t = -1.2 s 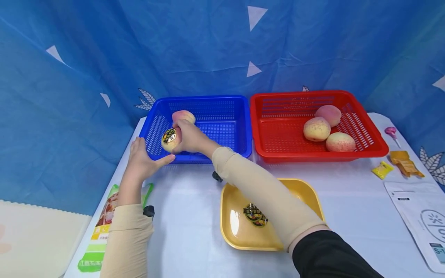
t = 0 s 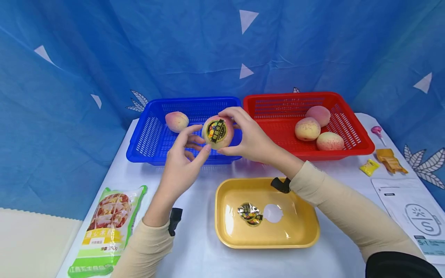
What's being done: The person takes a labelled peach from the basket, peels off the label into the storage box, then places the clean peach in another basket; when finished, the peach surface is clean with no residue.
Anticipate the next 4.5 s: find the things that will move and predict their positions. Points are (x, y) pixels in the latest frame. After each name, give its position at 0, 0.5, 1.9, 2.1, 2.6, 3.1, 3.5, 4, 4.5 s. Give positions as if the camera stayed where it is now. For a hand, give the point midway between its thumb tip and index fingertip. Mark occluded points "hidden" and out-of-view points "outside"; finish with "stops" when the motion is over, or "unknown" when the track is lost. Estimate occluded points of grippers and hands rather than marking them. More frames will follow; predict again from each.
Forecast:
pink and yellow peach: (218, 132) (227, 131) (232, 131) (234, 131) (262, 124) (278, 137) (278, 139) (277, 130) (277, 130)
round black and gold sticker: (216, 130) (223, 132) (226, 137) (227, 137) (252, 189) (254, 214) (253, 212) (248, 208) (248, 208)
left hand: (204, 136) (216, 136) (222, 139) (222, 139) (249, 189) (250, 216) (253, 210) (189, 151) (149, 145)
right hand: (217, 133) (225, 133) (231, 135) (233, 134) (261, 125) (278, 134) (277, 136) (255, 121) (195, 123)

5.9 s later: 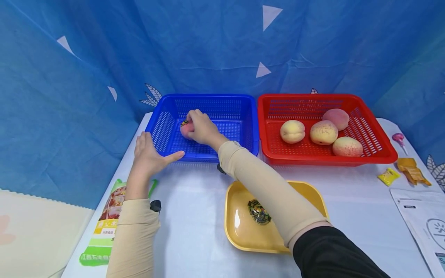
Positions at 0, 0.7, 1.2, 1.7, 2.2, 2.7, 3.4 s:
pink and yellow peach: (189, 129) (187, 135) (192, 133) (209, 129) (221, 133) (226, 134) (232, 135)
round black and gold sticker: (184, 123) (183, 137) (187, 133) (205, 129) (216, 135) (220, 138) (227, 140)
right hand: (185, 126) (183, 136) (188, 132) (205, 129) (215, 134) (220, 135) (226, 136)

